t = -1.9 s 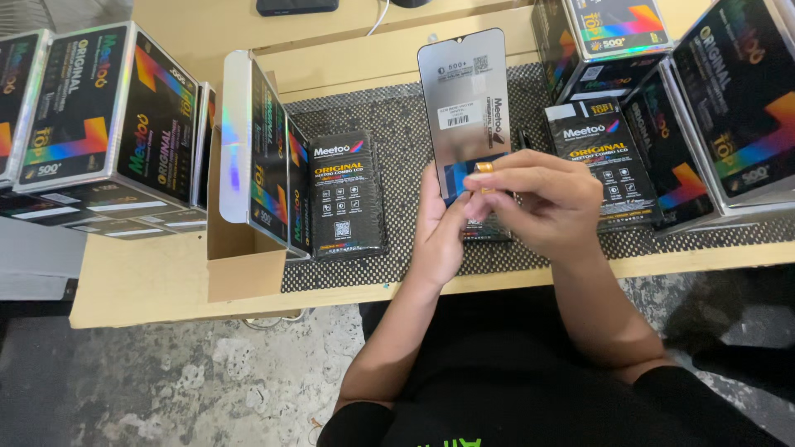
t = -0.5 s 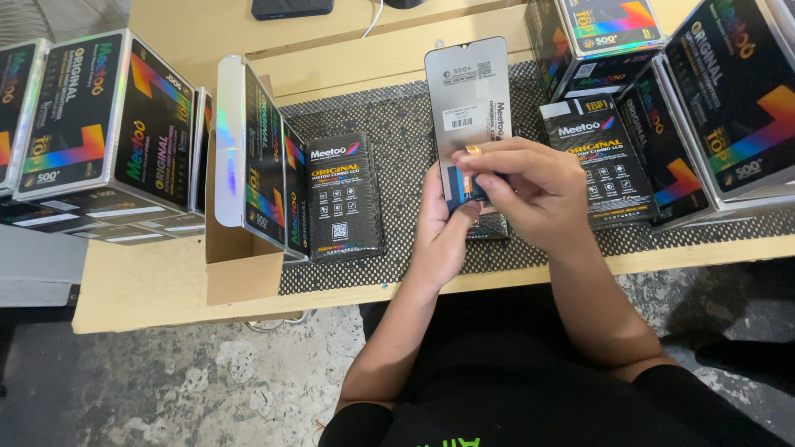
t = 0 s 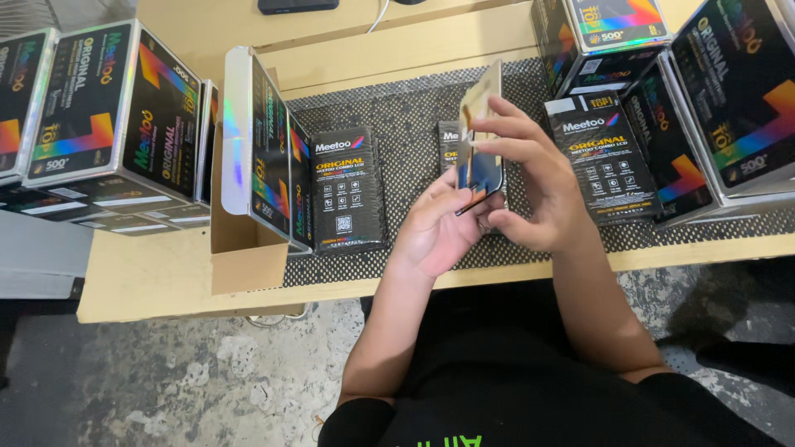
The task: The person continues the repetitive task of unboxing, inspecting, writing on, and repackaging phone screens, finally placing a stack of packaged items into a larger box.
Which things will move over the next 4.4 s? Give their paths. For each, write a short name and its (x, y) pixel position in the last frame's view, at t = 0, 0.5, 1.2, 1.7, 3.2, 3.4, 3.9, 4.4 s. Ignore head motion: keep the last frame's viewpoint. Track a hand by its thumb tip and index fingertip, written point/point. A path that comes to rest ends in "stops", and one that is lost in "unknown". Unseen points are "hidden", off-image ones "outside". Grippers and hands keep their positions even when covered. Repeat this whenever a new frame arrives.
phone screen with printed protective film: (479, 139) (478, 145) (482, 147) (475, 135) (529, 184) (513, 195) (511, 181) (529, 129)
left hand: (470, 193)/(482, 169) (473, 184)/(481, 188) (480, 199)/(484, 200) (472, 208)/(495, 163) (477, 193)/(484, 158) (475, 190)/(486, 155) (477, 191)/(484, 159) (485, 200)/(490, 175)
right hand: (488, 225)/(477, 145) (456, 226)/(472, 126) (480, 217)/(471, 154) (491, 203)/(466, 196) (560, 236)/(574, 208) (536, 251)/(540, 211) (529, 225)/(538, 198) (548, 167)/(585, 117)

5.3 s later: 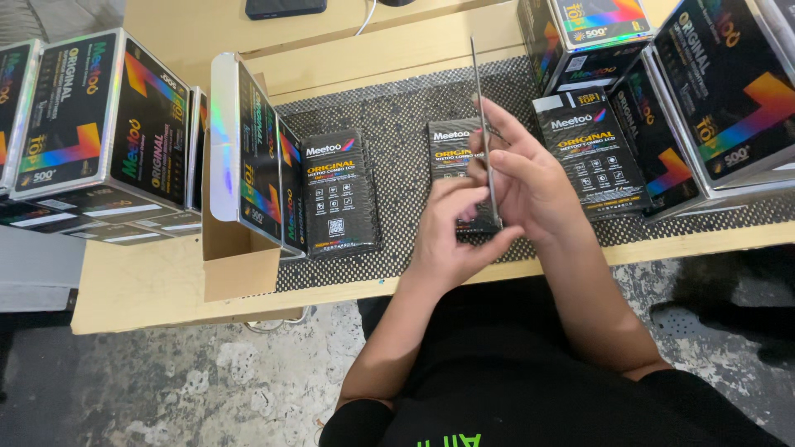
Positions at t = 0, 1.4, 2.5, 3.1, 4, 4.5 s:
phone screen with printed protective film: (486, 139) (490, 158) (505, 203) (497, 155) (525, 158) (509, 180)
left hand: (517, 230)/(483, 191) (518, 222)/(518, 218) (538, 258)/(536, 262) (503, 211)/(504, 192) (453, 219)/(457, 214) (445, 225)/(450, 221)
right hand: (492, 155)/(480, 100) (500, 193)/(462, 122) (521, 226)/(482, 165) (488, 206)/(467, 117) (530, 165)/(550, 78) (604, 160)/(591, 155)

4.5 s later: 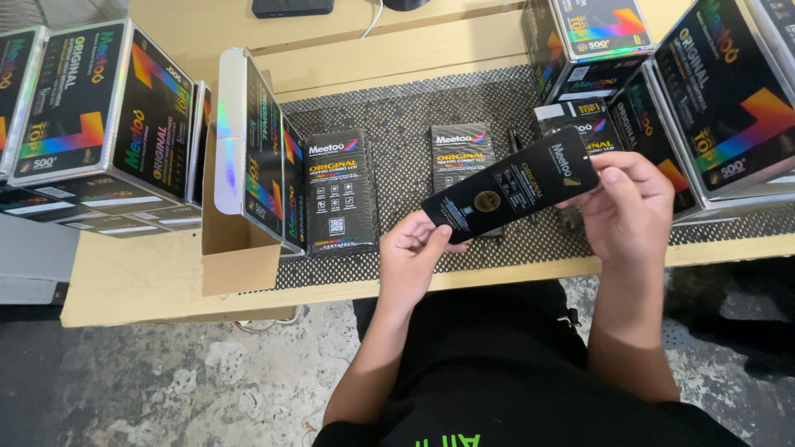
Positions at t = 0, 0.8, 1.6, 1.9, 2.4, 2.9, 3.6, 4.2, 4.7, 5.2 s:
phone screen with printed protective film: (512, 185) (499, 178) (490, 156) (485, 160) (499, 174) (491, 170) (486, 180) (492, 181) stops
left hand: (447, 227)/(452, 224) (448, 231)/(449, 210) (442, 217)/(439, 198) (440, 221)/(442, 210) (434, 221)/(442, 204) (431, 220)/(414, 185) (420, 228)/(405, 196) (423, 228)/(408, 196) stops
right hand: (606, 169)/(593, 164) (543, 159)/(547, 173) (481, 317)/(481, 319) (561, 304)/(563, 295) (593, 236)/(582, 238) (579, 235)/(569, 234) (579, 234)/(570, 235) (583, 243)/(575, 241) (586, 251)/(580, 246) (587, 232)/(583, 234)

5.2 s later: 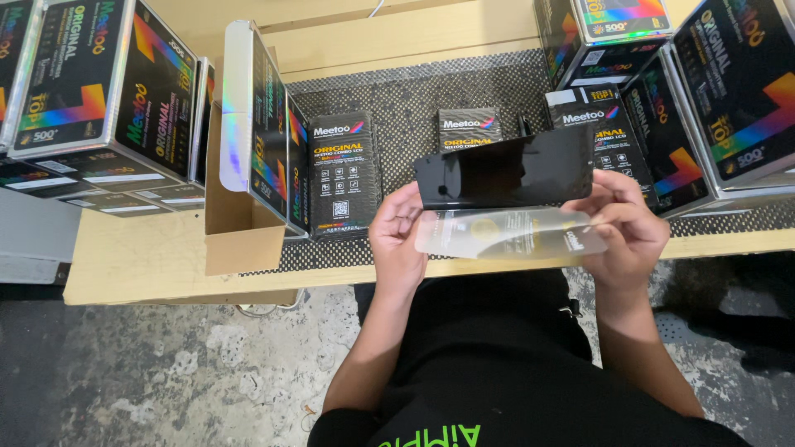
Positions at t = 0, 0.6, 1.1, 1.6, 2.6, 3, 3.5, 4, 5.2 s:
phone screen with printed protective film: (504, 171) (516, 185) (520, 191) (517, 195) (519, 213) (522, 221) (529, 211) (513, 189) (511, 203)
left hand: (432, 212)/(419, 185) (440, 215)/(433, 186) (440, 213)/(435, 185) (436, 212)/(433, 184) (450, 218)/(458, 198) (439, 211)/(454, 210) (441, 201)/(455, 206) (415, 174)/(425, 195) (423, 187)/(429, 207)
right hand: (596, 222)/(591, 224) (612, 208)/(606, 202) (610, 213)/(611, 208) (604, 221)/(604, 222) (607, 208)/(604, 212) (606, 209)/(605, 211) (629, 186)/(628, 190) (630, 133)/(631, 139) (634, 114)/(629, 120)

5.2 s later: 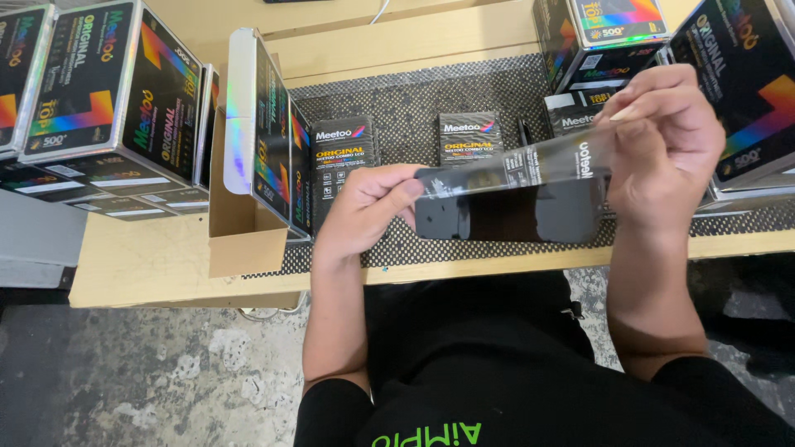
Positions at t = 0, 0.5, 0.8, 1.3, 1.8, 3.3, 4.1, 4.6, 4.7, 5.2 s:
phone screen with printed protective film: (509, 201) (514, 214) (517, 208) (499, 179) (489, 148) (472, 148) (503, 166) (495, 162) (490, 159) (476, 140)
left hand: (422, 185)/(428, 206) (437, 188)/(453, 198) (430, 182)/(445, 197) (420, 173)/(413, 201) (437, 209)/(441, 192) (469, 226)/(447, 190) (484, 240)/(471, 200) (480, 237)/(464, 197) (477, 234)/(460, 195) (482, 215)/(474, 173)
right hand: (629, 112)/(626, 118) (654, 155)/(658, 158) (634, 238)/(633, 234) (642, 242)/(638, 246) (471, 267)/(452, 196) (490, 211)/(490, 179) (511, 200)/(502, 188) (520, 196)/(499, 179) (497, 206)/(502, 156) (499, 197)/(512, 148)

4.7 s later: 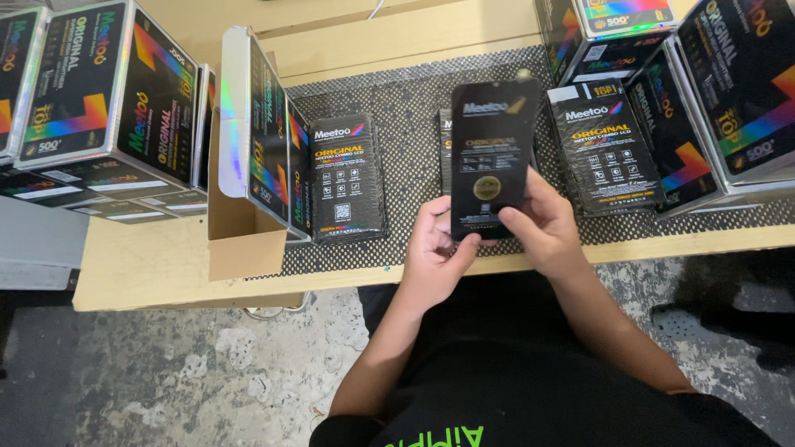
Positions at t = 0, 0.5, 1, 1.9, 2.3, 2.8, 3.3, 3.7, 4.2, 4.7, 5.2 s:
phone screen with printed protective film: (492, 160) (478, 142) (451, 147) (455, 156) (473, 163) (474, 165) (461, 173) stops
black Meetoo bubble-wrap sleeve: (473, 166) (473, 166) (473, 166) (473, 166) (473, 166) (474, 164) (459, 177) stops
black pen: (532, 160) (532, 160) (532, 160) (532, 160) (532, 160) (532, 160) (532, 160) (532, 160) (524, 153) (516, 148) (580, 192)
left hand: (480, 237)/(462, 198) (485, 218)/(476, 177) (454, 199)/(441, 154) (449, 202)/(415, 158) (467, 197)/(446, 156) (461, 211)/(449, 188) (454, 229)/(444, 210) (444, 232)/(451, 213) (446, 248)/(464, 240) stops
right hand: (501, 208)/(504, 158) (502, 199)/(515, 149) (458, 238)/(478, 177) (474, 228)/(470, 225) (485, 220)/(486, 216) (490, 226)/(487, 213) (486, 237)/(482, 220) (511, 216)/(499, 186) (521, 160)/(528, 139) (511, 168)/(505, 116) (576, 193)/(614, 120)

